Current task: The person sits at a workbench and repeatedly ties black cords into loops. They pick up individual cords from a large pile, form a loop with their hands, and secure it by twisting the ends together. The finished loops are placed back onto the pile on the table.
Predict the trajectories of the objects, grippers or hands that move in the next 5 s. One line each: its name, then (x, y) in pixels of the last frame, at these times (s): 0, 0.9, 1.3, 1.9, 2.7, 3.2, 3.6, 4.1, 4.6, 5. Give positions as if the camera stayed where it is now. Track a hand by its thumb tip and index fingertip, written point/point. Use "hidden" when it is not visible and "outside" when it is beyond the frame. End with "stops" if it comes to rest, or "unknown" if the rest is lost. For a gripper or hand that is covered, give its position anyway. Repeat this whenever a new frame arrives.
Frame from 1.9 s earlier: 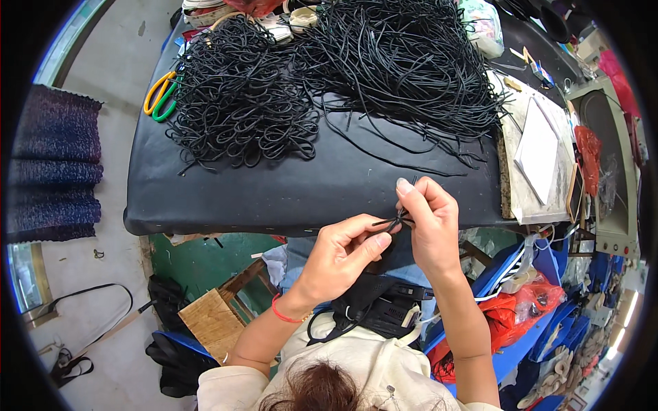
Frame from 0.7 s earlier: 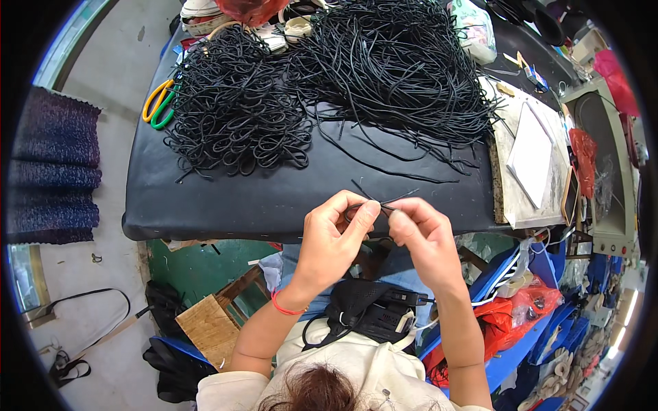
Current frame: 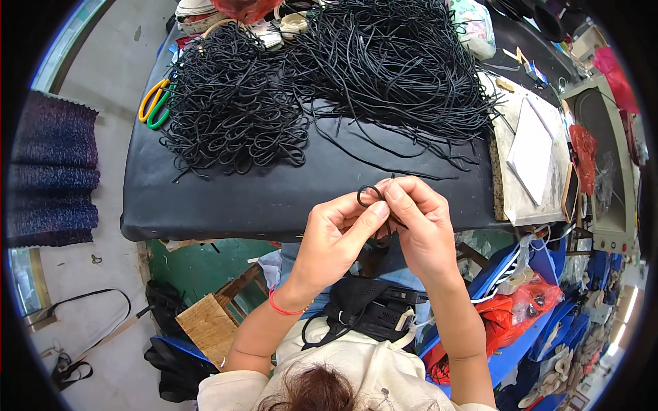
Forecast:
black cord: (385, 201) (393, 212) (388, 209) (376, 207) hidden hidden hidden hidden hidden hidden
black cord: (376, 167) (376, 167) (376, 167) (376, 167) (379, 202) (374, 185) (351, 190) (366, 203) stops
left hand: (382, 205)/(392, 208) (391, 219)/(393, 221) (381, 215)/(380, 214) (368, 207)/(372, 212) (357, 206)/(366, 194) (366, 196)/(378, 191) (343, 190)/(353, 185) (363, 207)/(370, 207) (365, 210)/(374, 197) (359, 207)/(365, 194)
right hand: (394, 185)/(378, 192) (401, 201)/(398, 210) (414, 189)/(395, 207) (382, 216)/(379, 211) (395, 203)/(400, 192) (394, 195)/(390, 178) (381, 208)/(381, 190) (385, 212)/(385, 197) (390, 210)/(389, 202) (376, 228)/(366, 219)

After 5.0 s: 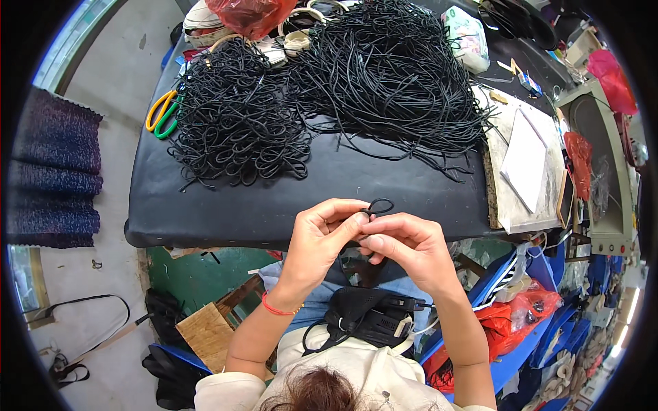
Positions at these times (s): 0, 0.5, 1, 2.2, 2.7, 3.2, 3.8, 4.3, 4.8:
black cord: (370, 212) (370, 211) (379, 230) (376, 218) (377, 217) (372, 212) (386, 224) (370, 209) (395, 238)
left hand: (360, 216)/(366, 204) (364, 221)/(354, 199) (374, 240)/(368, 213) (367, 230)/(374, 228) (368, 218)/(371, 226) (366, 207)/(378, 202) (379, 228)/(389, 229) (361, 210)/(368, 205) (392, 244)/(395, 248)
right hand: (376, 236)/(366, 228) (371, 214)/(380, 212) (382, 199)/(377, 205) (391, 206)/(386, 206) (387, 233)/(378, 221) (401, 225)/(400, 213) (396, 195)/(388, 208) (420, 200)/(402, 202) (398, 221)/(402, 233)

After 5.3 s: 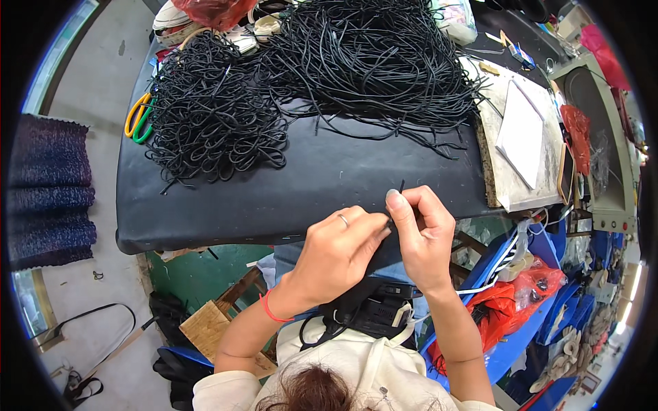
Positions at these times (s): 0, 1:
black cord: (392, 219) (373, 198)
left hand: (382, 230)/(381, 220) (328, 172)/(363, 186)
right hand: (390, 197)/(395, 208) (422, 176)/(387, 189)

